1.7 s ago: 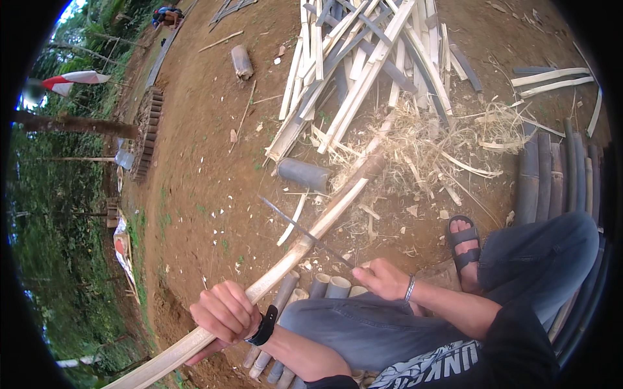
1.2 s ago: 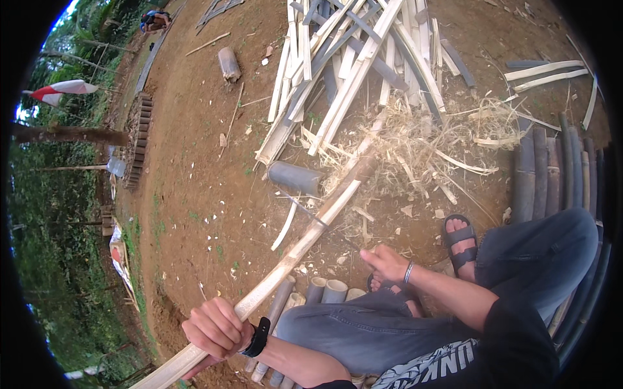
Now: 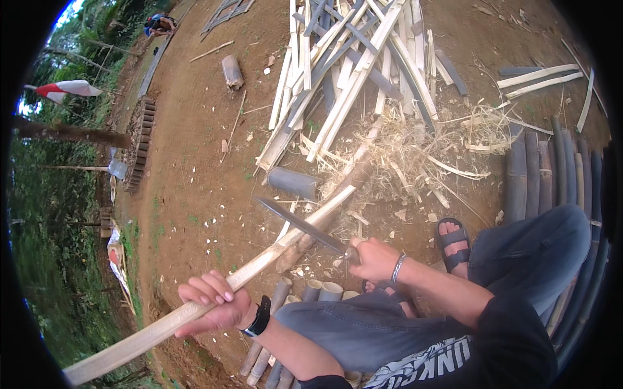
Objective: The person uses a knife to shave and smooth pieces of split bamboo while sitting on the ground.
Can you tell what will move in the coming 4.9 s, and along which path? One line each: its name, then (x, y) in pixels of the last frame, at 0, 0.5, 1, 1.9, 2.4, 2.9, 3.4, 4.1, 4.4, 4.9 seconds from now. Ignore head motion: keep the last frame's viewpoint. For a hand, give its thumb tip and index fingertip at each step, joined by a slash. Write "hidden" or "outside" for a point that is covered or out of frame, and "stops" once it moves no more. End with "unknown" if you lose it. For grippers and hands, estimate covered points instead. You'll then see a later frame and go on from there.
long split bamboo strip: (245, 273) (229, 279) (235, 278) (251, 263) (251, 256) (250, 261) (228, 264) (197, 293) (218, 283) (222, 293)
large knife with wooden handle: (313, 231) (365, 200) (330, 220) (318, 231) (356, 199) (344, 208) (305, 220) (295, 249) (289, 238) (297, 231)
left hand: (173, 335)/(201, 302) (168, 311)/(194, 284) (174, 331)/(202, 298) (165, 325)/(196, 299) (163, 319)/(193, 292) (164, 325)/(193, 298) (157, 306)/(182, 283) (166, 312)/(188, 291) (169, 317)/(190, 295) (158, 323)/(183, 303)
right hand: (350, 261)/(358, 252) (408, 235)/(416, 225) (355, 255)/(362, 260) (355, 250)/(360, 254) (370, 227)/(376, 234) (367, 229)/(375, 239) (338, 249)/(346, 257) (328, 275)/(345, 278) (322, 267)/(338, 274) (331, 251)/(344, 268)

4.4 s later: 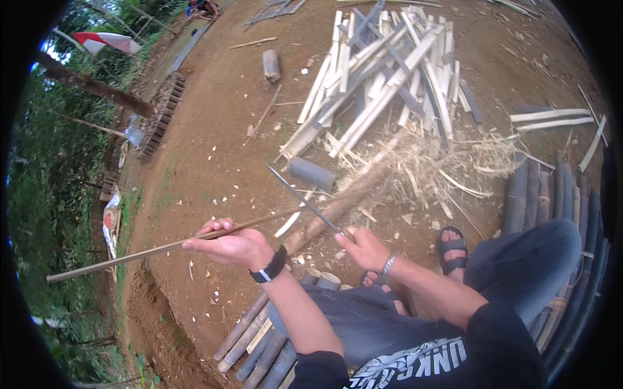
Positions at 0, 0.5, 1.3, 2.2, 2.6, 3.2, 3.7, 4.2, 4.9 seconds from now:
long split bamboo strip: (241, 227) (248, 230) (258, 225) (250, 227) (256, 223) (257, 221) (258, 218) (260, 211) (256, 213)
large knife with wooden handle: (311, 206) (321, 200) (316, 213) (326, 205) (314, 206) (343, 196) (333, 198) (364, 187) (350, 186)
left hand: (181, 250)/(208, 234) (174, 245)/(205, 233) (178, 262)/(216, 243) (171, 260)/(217, 248) (176, 261)/(226, 248) (172, 257)/(221, 247) (171, 254)/(221, 244) (168, 249)/(220, 241) (171, 249)/(227, 238)
right hand: (337, 237)/(349, 250) (348, 224)/(356, 243) (345, 249)/(352, 259) (345, 240)/(355, 254) (346, 238)/(354, 251) (356, 227)/(360, 239) (355, 226)/(359, 237) (372, 213)/(376, 227) (368, 209)/(373, 227)

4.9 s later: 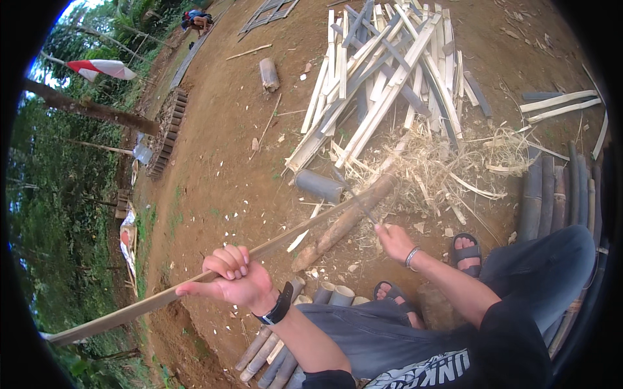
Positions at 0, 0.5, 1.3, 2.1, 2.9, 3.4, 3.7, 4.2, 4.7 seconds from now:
long split bamboo strip: (255, 252) (256, 258) (252, 288) (233, 286) (258, 164) (266, 159) (278, 190) (311, 189) (319, 205)
large knife with wooden handle: (358, 201) (324, 226) (325, 241) (361, 226) (402, 201) (403, 227) (405, 242) (419, 239) (407, 245)
left hand: (177, 293)/(228, 278) (186, 305)/(242, 287) (212, 334)/(265, 304) (203, 306)/(259, 284) (119, 64)/(177, 64) (133, 39)/(181, 41) (132, 55)/(174, 37) (192, 140)/(231, 67) (283, 164)/(245, 131)
right hand: (377, 224)/(384, 241) (365, 260)/(371, 273) (366, 287)/(374, 292) (372, 269)/(377, 279) (415, 267)/(430, 272) (421, 302)/(431, 289) (418, 320)/(425, 306) (436, 324)/(440, 308) (426, 318)/(425, 303)

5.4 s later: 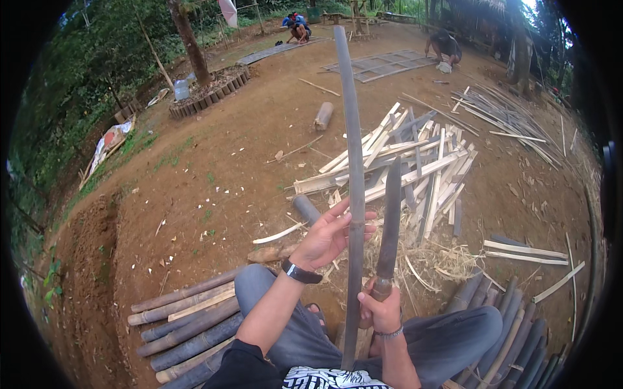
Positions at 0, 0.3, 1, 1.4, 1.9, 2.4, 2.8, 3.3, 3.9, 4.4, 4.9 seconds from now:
long split bamboo strip: (357, 199) (352, 204) (340, 211) (338, 218) (344, 222) (339, 151) (359, 137) (368, 139) (336, 156) (344, 186) (346, 189)
large knife with wooden handle: (389, 233) (382, 239) (362, 265) (360, 255) (363, 254) (369, 243) (383, 243) (390, 246) (392, 243) (365, 244) (379, 243)
left hand: (350, 214)/(360, 194) (346, 212)/(352, 192) (324, 153)/(332, 141) (318, 152)/(324, 141) (323, 150)/(330, 140) (337, 153)/(338, 136) (351, 174)/(356, 160) (376, 186)/(374, 182) (344, 153)/(343, 155) (334, 159)/(338, 157) (337, 158)/(338, 154)
right hand: (360, 295)/(369, 291) (357, 295)/(365, 291) (362, 306)/(352, 300) (374, 310)/(348, 301) (369, 308)/(348, 296) (355, 294)/(365, 290) (362, 286)/(368, 289) (366, 286)/(374, 289) (367, 293)/(377, 287) (360, 305)/(364, 295) (372, 299)/(373, 289)

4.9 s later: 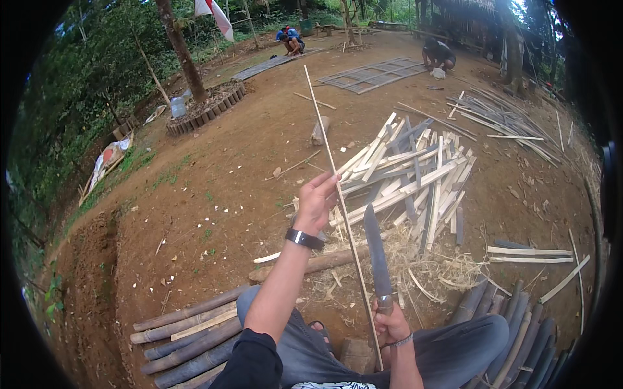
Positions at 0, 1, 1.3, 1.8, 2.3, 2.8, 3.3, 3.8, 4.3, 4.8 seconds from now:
long split bamboo strip: (344, 209) (348, 239) (365, 233) (383, 220) (396, 210) (394, 219) (397, 218) (399, 213) (385, 200) (337, 198)
large knife with wooden handle: (380, 261) (371, 245) (382, 235) (402, 217) (409, 207) (404, 211) (407, 215) (411, 214) (383, 216) (373, 278)
left hand: (334, 177)/(334, 172) (329, 183)/(338, 183) (322, 231)/(327, 236) (372, 311)/(370, 318) (374, 314)/(365, 315) (381, 318)/(373, 311) (381, 320)/(375, 312) (386, 330)/(383, 322) (374, 298)/(372, 309) (332, 309)/(322, 314)
right hand: (375, 318)/(376, 307) (362, 305)/(360, 291) (365, 272)/(367, 267) (374, 263)/(377, 258) (383, 260)/(384, 255) (386, 260)/(383, 250) (388, 263)/(385, 253) (395, 270)/(387, 254) (364, 276)/(368, 266) (355, 296)/(362, 297)

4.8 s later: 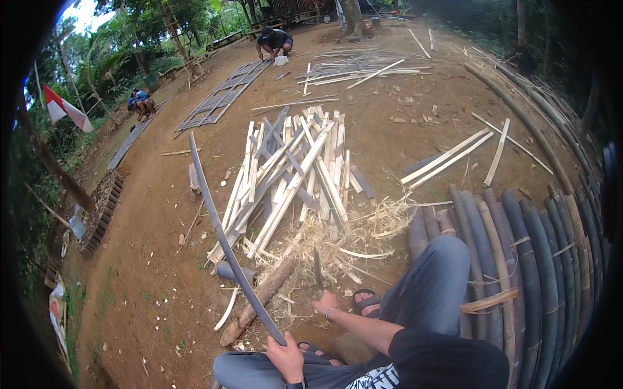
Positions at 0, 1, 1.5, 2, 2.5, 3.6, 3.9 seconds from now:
long split bamboo strip: (222, 241) (389, 142) (383, 150) (375, 157) (386, 150) (440, 153) (440, 153)
large knife with wooden handle: (318, 275) (319, 284) stops
left hand: (290, 332)/(286, 341) (359, 246)/(344, 229) (276, 260)/(267, 255) (278, 262)/(269, 259) (274, 266)/(266, 262) (270, 271)/(263, 265) (276, 277)/(267, 272)
right hand: (314, 300)/(321, 297) (377, 162)/(379, 169) (379, 165)/(370, 169) (368, 162)/(359, 168) (377, 161)/(370, 165) (415, 198)/(420, 197) (380, 190)/(384, 187)

